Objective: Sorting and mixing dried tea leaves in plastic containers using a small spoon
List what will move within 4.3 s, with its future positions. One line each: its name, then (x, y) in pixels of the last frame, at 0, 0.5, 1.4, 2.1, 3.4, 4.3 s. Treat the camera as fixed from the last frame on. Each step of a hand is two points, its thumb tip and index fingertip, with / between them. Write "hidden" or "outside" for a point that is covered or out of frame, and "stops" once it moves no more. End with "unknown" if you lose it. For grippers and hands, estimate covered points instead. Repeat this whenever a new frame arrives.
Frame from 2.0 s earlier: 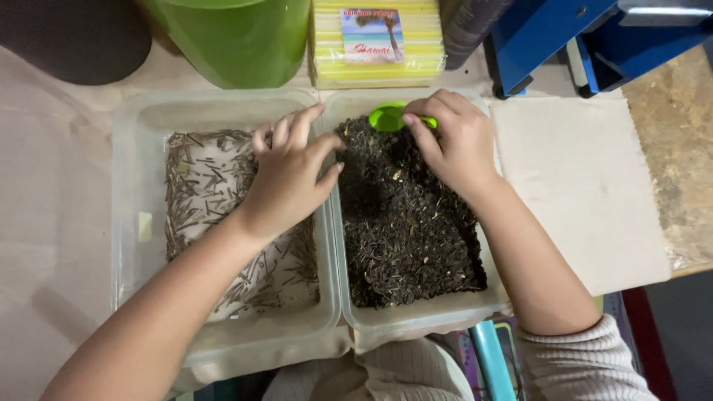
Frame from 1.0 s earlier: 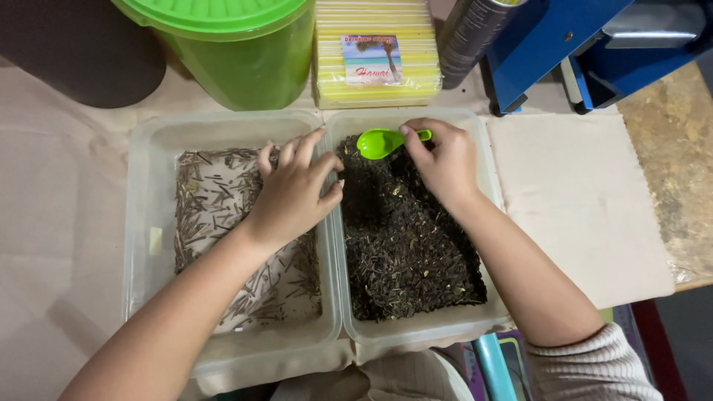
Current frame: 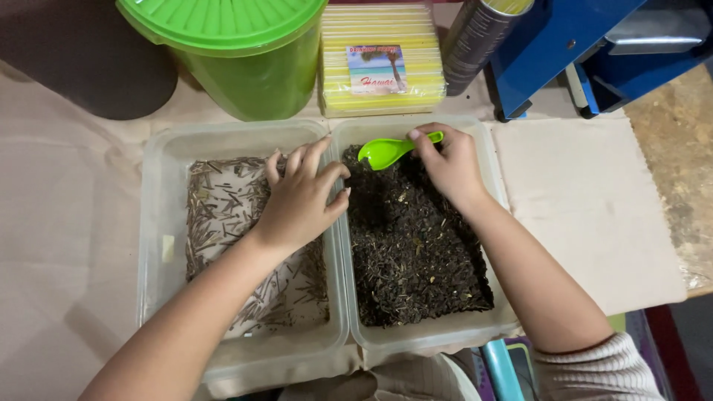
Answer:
small green plastic spoon: (393, 149) (394, 162) (393, 134) (384, 157) (393, 173) (396, 172)
left hand: (343, 189)/(343, 176) (342, 190)/(357, 173) (342, 188)/(356, 178) (345, 190)/(353, 172) (357, 198)/(358, 189) (365, 202)/(366, 202)
right hand: (414, 138)/(409, 138) (420, 128)/(410, 142) (407, 141)/(398, 134) (398, 151)/(392, 151) (408, 151)/(401, 150) (411, 149)/(404, 147)

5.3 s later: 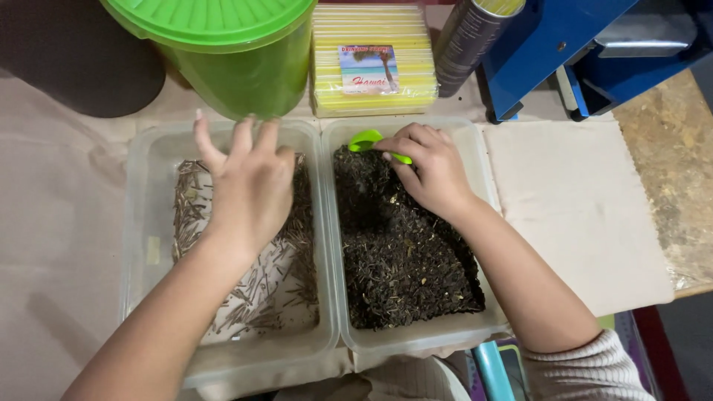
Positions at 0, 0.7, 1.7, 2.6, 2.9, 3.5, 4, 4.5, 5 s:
small green plastic spoon: (373, 144) (403, 202) (418, 173) (402, 208) (421, 201) (455, 193) (414, 266) (445, 188) (428, 212)
left hand: (291, 174)/(288, 174) (337, 185)/(332, 153) (338, 188)/(333, 166) stops
right hand: (384, 153)/(378, 148) (420, 215)/(412, 211) (419, 180)/(431, 179) (398, 187)/(404, 204) (409, 172)/(426, 186) (443, 170)/(462, 182) (397, 236)/(413, 251) (459, 163)/(461, 171) (442, 209)/(440, 201)

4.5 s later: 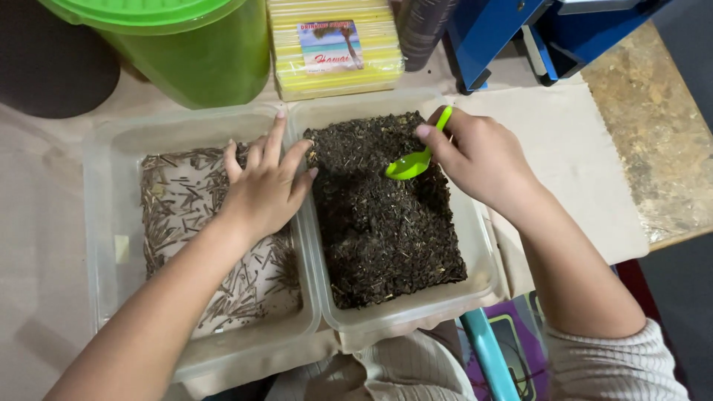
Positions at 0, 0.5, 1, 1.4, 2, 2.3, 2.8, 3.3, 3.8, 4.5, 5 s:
small green plastic spoon: (419, 159) (403, 185) (401, 182) (399, 185) (397, 172) (355, 163) (367, 235) (419, 214) (365, 216) (371, 189) (412, 260)
left hand: (312, 170)/(306, 148) (313, 171)/(305, 148) (313, 171)/(306, 147) (318, 182)/(306, 152) (306, 199)/(305, 158) (321, 192)/(314, 158) (321, 189)/(313, 159) stops
right hand: (429, 131)/(433, 141) (416, 179)/(414, 172) (418, 174)/(415, 167) (410, 177)/(411, 171) (414, 166)/(404, 160) (374, 175)/(360, 172) (382, 211)/(378, 209) (424, 200)/(432, 202) (360, 192)/(369, 210) (379, 169)/(379, 180) (414, 227)/(413, 238)

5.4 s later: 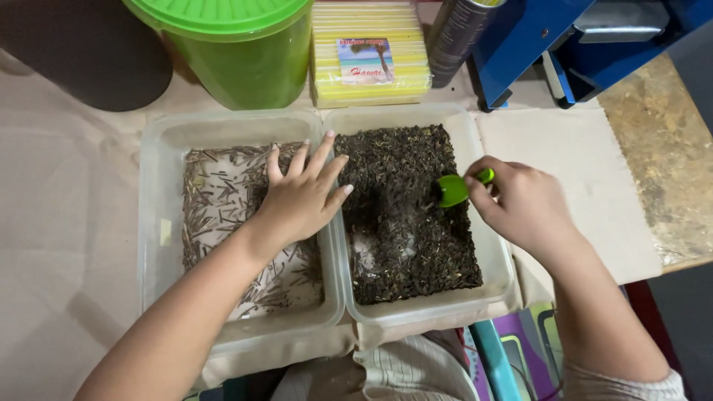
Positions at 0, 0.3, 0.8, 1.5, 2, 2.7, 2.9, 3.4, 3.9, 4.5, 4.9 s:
small green plastic spoon: (459, 187) (439, 152) (437, 155) (427, 177) (426, 181) (427, 143) (430, 139) (415, 148) (411, 155) (413, 160) (410, 166)
left hand: (349, 187)/(342, 163) (350, 190)/(344, 163) (352, 188)/(344, 163) (377, 195)/(392, 183) (377, 195)/(385, 193) (376, 180)/(379, 173) (375, 183)/(376, 177) (304, 167)/(323, 136) (352, 187)/(369, 171) (356, 191)/(378, 186) (352, 192)/(375, 185)
right hand: (470, 184)/(472, 179) (459, 168)/(451, 159) (461, 148)/(451, 143) (454, 160)/(441, 162) (455, 163)/(441, 167) (439, 164)/(429, 154) (445, 161)/(435, 149) (438, 170)/(428, 158) (430, 171)/(421, 163) (438, 163)/(427, 154) (432, 168)/(422, 158)

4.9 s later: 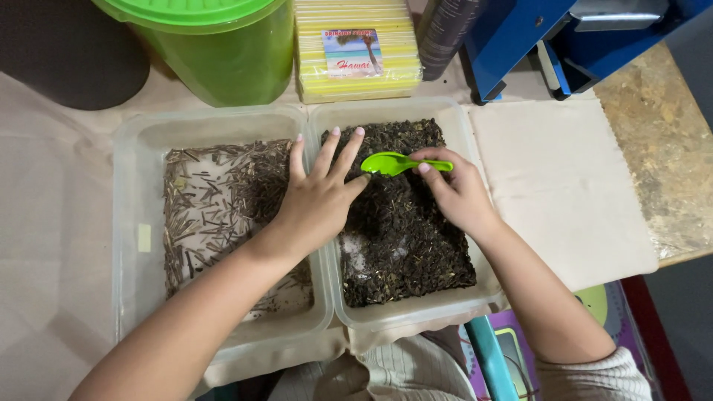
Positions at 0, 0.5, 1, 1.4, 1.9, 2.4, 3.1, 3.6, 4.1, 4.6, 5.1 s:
small green plastic spoon: (399, 164) (409, 145) (416, 192) (435, 197) (395, 137) (397, 142) (408, 157) (418, 153) (420, 197) (386, 149) (398, 200)
left hand: (338, 192)/(362, 184) (331, 193)/(352, 164) (329, 195)/(342, 157) (329, 198)/(340, 160) (332, 197)/(341, 162) (331, 194)/(342, 165) (342, 187)/(369, 166) (361, 190)/(363, 192) (272, 160)/(281, 148) (348, 183)/(337, 158) (338, 182)/(332, 163)
right hand: (422, 166)/(411, 156) (418, 175)/(411, 162) (439, 227)/(438, 218) (446, 217)/(451, 212) (411, 144)/(408, 135) (415, 139)/(412, 136) (438, 137)/(421, 142) (446, 143)/(432, 137) (434, 222)/(426, 217) (398, 152)/(393, 145) (403, 186)/(397, 188)

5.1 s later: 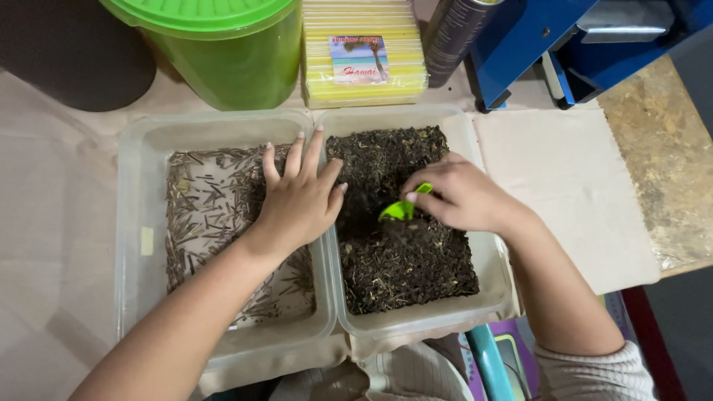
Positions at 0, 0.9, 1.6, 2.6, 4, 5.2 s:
small green plastic spoon: (403, 207) (426, 195) (416, 162) (381, 186) (379, 169) (384, 171)
left hand: (343, 187)/(337, 169) (335, 189)/(334, 175) (334, 190)/(333, 176) (336, 190)/(334, 174) (340, 190)/(343, 186) (353, 198)/(354, 196)
right hand: (408, 193)/(402, 195) (440, 218)/(439, 212) (439, 165)/(426, 157) (391, 162)/(387, 166) (396, 146)/(394, 146) (407, 136)/(400, 145)

